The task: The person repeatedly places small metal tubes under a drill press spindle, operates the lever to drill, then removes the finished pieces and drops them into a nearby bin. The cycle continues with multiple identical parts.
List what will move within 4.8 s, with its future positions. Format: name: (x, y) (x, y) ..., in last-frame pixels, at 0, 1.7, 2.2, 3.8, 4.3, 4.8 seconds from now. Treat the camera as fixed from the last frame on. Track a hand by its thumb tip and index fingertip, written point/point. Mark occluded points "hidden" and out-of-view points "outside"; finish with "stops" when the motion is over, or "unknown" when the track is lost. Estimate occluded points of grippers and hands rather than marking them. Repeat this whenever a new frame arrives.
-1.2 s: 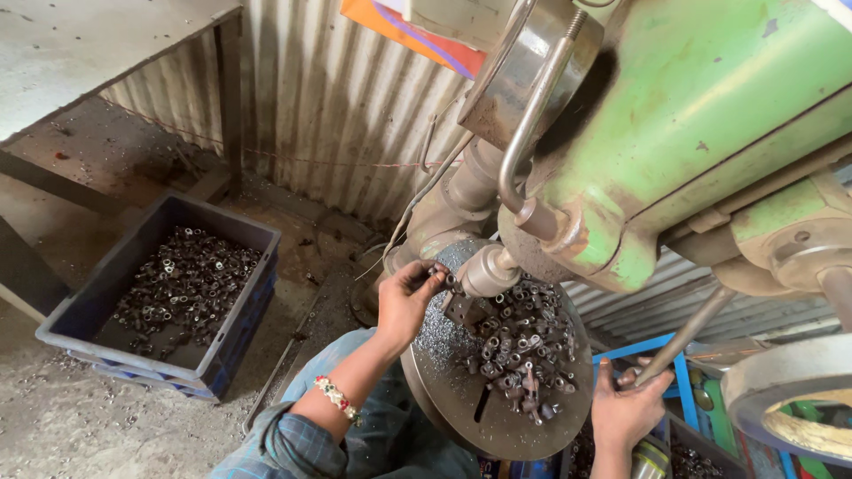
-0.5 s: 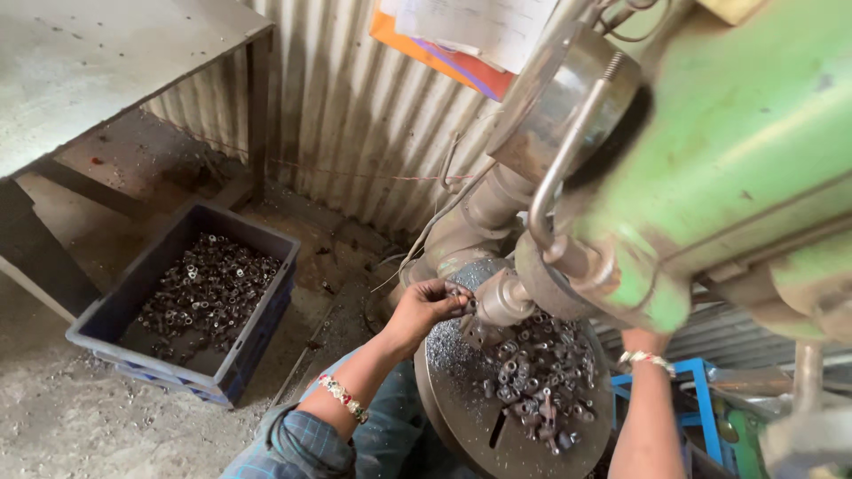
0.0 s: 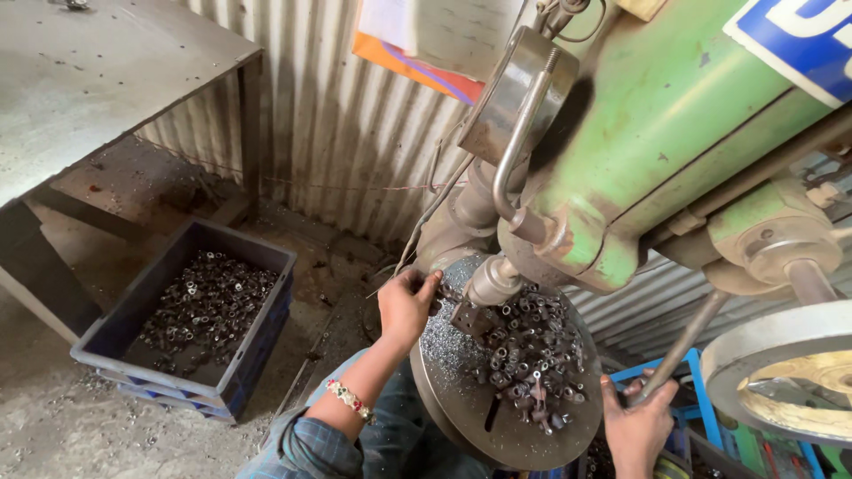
small dark metal tube fitting: (435, 289) (272, 234) hidden hidden hidden hidden
left hand: (438, 274)/(427, 288) (266, 222)/(242, 239) (468, 404)/(472, 383) (469, 289)/(459, 269) (461, 254)/(453, 245) (447, 269)/(449, 267)

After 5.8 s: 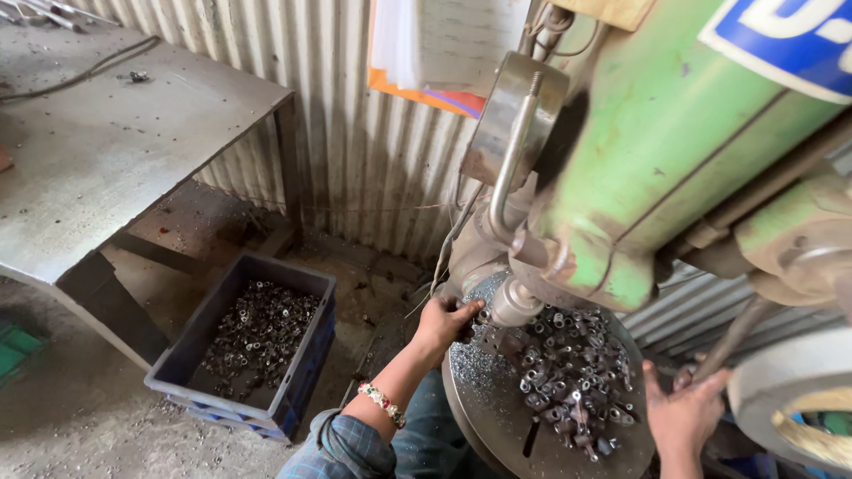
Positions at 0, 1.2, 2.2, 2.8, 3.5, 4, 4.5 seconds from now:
small dark metal tube fitting: (469, 317) (315, 267) hidden hidden hidden hidden hidden
small dark metal tube fitting: hidden hidden (467, 346) (466, 315) (478, 315) (410, 272) (457, 311)
left hand: (482, 301)/(478, 314) (289, 265)/(311, 279) (466, 348)/(456, 334) (468, 312)/(470, 307) (481, 311)/(485, 309) (408, 266)/(412, 281) (459, 294)/(451, 313)
right hand: (645, 363)/(700, 358) (658, 371)/(702, 374) (654, 373)/(700, 377) (657, 378)/(705, 377) (650, 287)/(724, 282) (649, 380)/(705, 376) (646, 387)/(691, 380)

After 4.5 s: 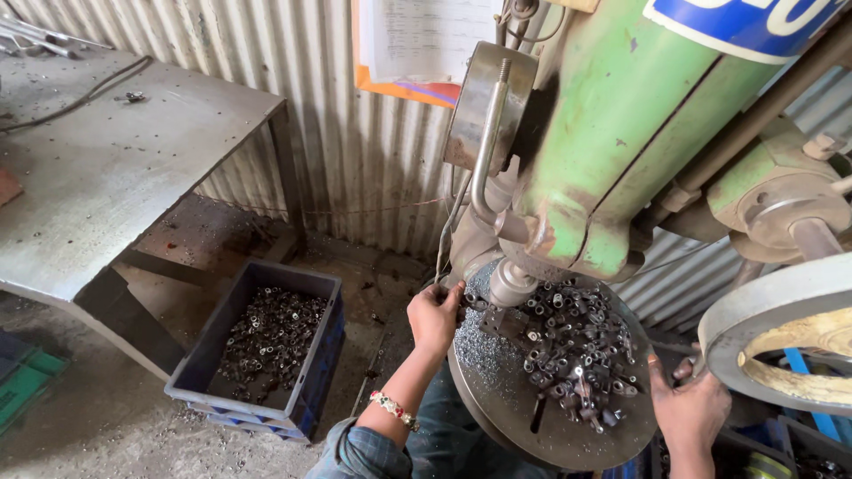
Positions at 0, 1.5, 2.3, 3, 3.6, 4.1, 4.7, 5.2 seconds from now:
drill press feed lever: (729, 303) hidden (720, 336) (744, 317) (746, 313) (746, 292) (751, 291) (749, 317)
small dark metal tube fitting: (461, 301) (317, 289) hidden hidden hidden hidden hidden hidden
small dark metal tube fitting: hidden hidden hidden (453, 326) (478, 304) (492, 303) (458, 288) (476, 299)
left hand: (461, 284)/(455, 302) (317, 271)/(272, 284) (532, 381)/(528, 347) (467, 320)/(460, 316) (486, 311)/(482, 296) (490, 300)/(493, 296) (467, 281)/(469, 285) (474, 281)/(464, 295)
right hand: (651, 361)/(695, 351) (658, 348)/(710, 346) (660, 349)/(702, 351) (672, 349)/(716, 348) (669, 350)/(711, 351) (656, 315)/(719, 299) (653, 320)/(714, 306) (663, 360)/(716, 355)

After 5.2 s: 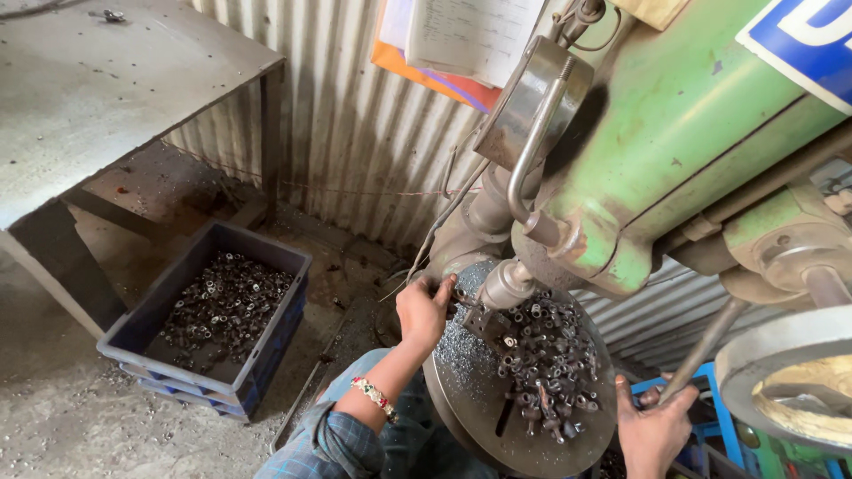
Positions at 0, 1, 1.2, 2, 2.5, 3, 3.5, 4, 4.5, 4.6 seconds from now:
drill press feed lever: (700, 351) hidden hidden (686, 352) (700, 350) (705, 350) (699, 331) (703, 346) (707, 363) (700, 356)
small dark metal tube fitting: (453, 298) (442, 282) (317, 238) hidden hidden hidden hidden hidden hidden hidden
small dark metal tube fitting: hidden hidden hidden hidden (433, 327) (454, 301) (468, 306) (468, 315) (427, 268) (444, 288)
left hand: (454, 279)/(442, 292) (431, 267)/(432, 274) (292, 231)/(313, 259) (494, 358)/(495, 357) (452, 337)/(449, 322) (472, 303)/(463, 296) (471, 304)/(476, 300) (472, 308)/(470, 313) (425, 255)/(418, 274) (434, 264)/(427, 279)
right hand: (618, 381)/(666, 383) (620, 343)/(680, 340) (638, 379)/(682, 376) (624, 370)/(656, 376) (631, 372)/(666, 383) (627, 375)/(662, 380) (619, 339)/(679, 334) (624, 296)/(658, 273) (622, 395)/(673, 391) (618, 394)/(669, 391)

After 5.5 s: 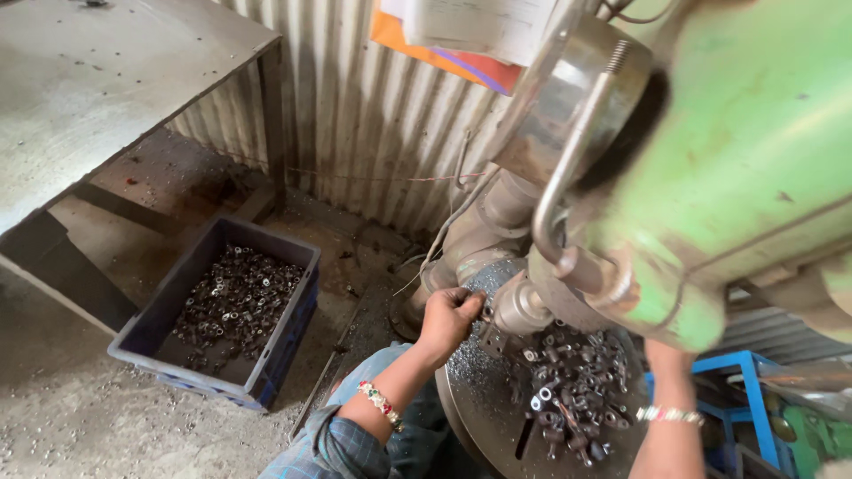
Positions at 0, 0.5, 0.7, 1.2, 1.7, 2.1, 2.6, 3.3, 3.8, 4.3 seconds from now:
drill press feed lever: hidden hidden hidden (741, 345) (742, 348) (742, 358) (740, 361) stops
small dark metal tube fitting: (482, 309) (415, 265) (285, 266) hidden hidden hidden hidden hidden hidden hidden
small dark metal tube fitting: hidden hidden hidden hidden (446, 316) (473, 301) (476, 308) (457, 279) (466, 296) (469, 319)
left hand: (483, 295)/(484, 310) (392, 253)/(402, 271) (295, 274)/(315, 283) (512, 390)/(521, 381) (443, 313)/(443, 313) (481, 299)/(466, 305) (481, 305)/(472, 301) (447, 271)/(441, 272) (468, 280)/(453, 292) (479, 300)/(466, 315)
right hand: (632, 299)/(691, 283) (656, 363)/(698, 367) (668, 374)/(703, 375) (657, 372)/(693, 376) (658, 372)/(694, 379) (658, 376)/(693, 382) (647, 296)/(696, 282) (647, 392)/(700, 392) (643, 380)/(697, 381) (641, 384)/(696, 388)

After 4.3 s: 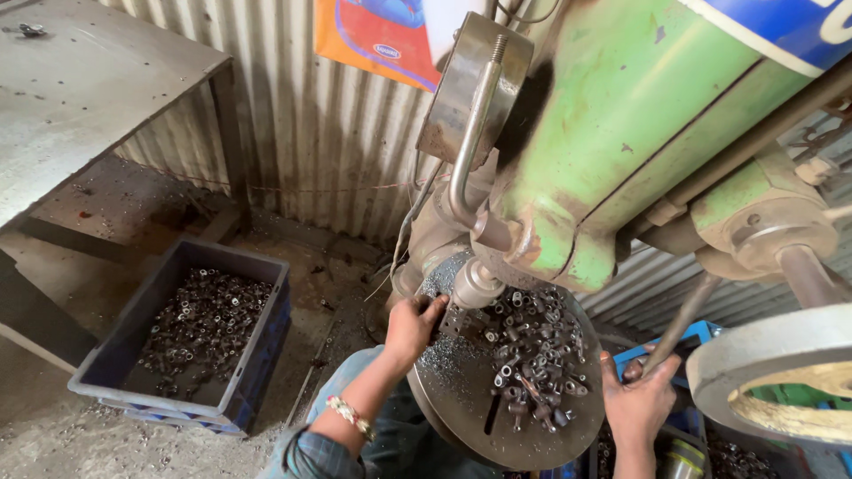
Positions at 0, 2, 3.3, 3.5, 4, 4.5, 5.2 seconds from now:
drill press feed lever: (679, 327) hidden (678, 337) (694, 318) (696, 320) (690, 321) (683, 322)
small dark metal tube fitting: (437, 314) (336, 248) hidden hidden hidden hidden hidden
small dark metal tube fitting: hidden hidden hidden (423, 326) (450, 296) (448, 299) (436, 286)
left hand: (445, 294)/(434, 311) (316, 237)/(314, 248) (499, 364)/(500, 332) (442, 325)/(434, 313) (448, 293)/(458, 288) (450, 293)/(452, 291) (437, 281)/(439, 276)
right hand: (601, 357)/(649, 354) (626, 363)/(649, 349) (624, 348)/(657, 344) (621, 352)/(655, 352) (615, 347)/(657, 339) (591, 261)/(637, 239) (604, 362)/(649, 355)

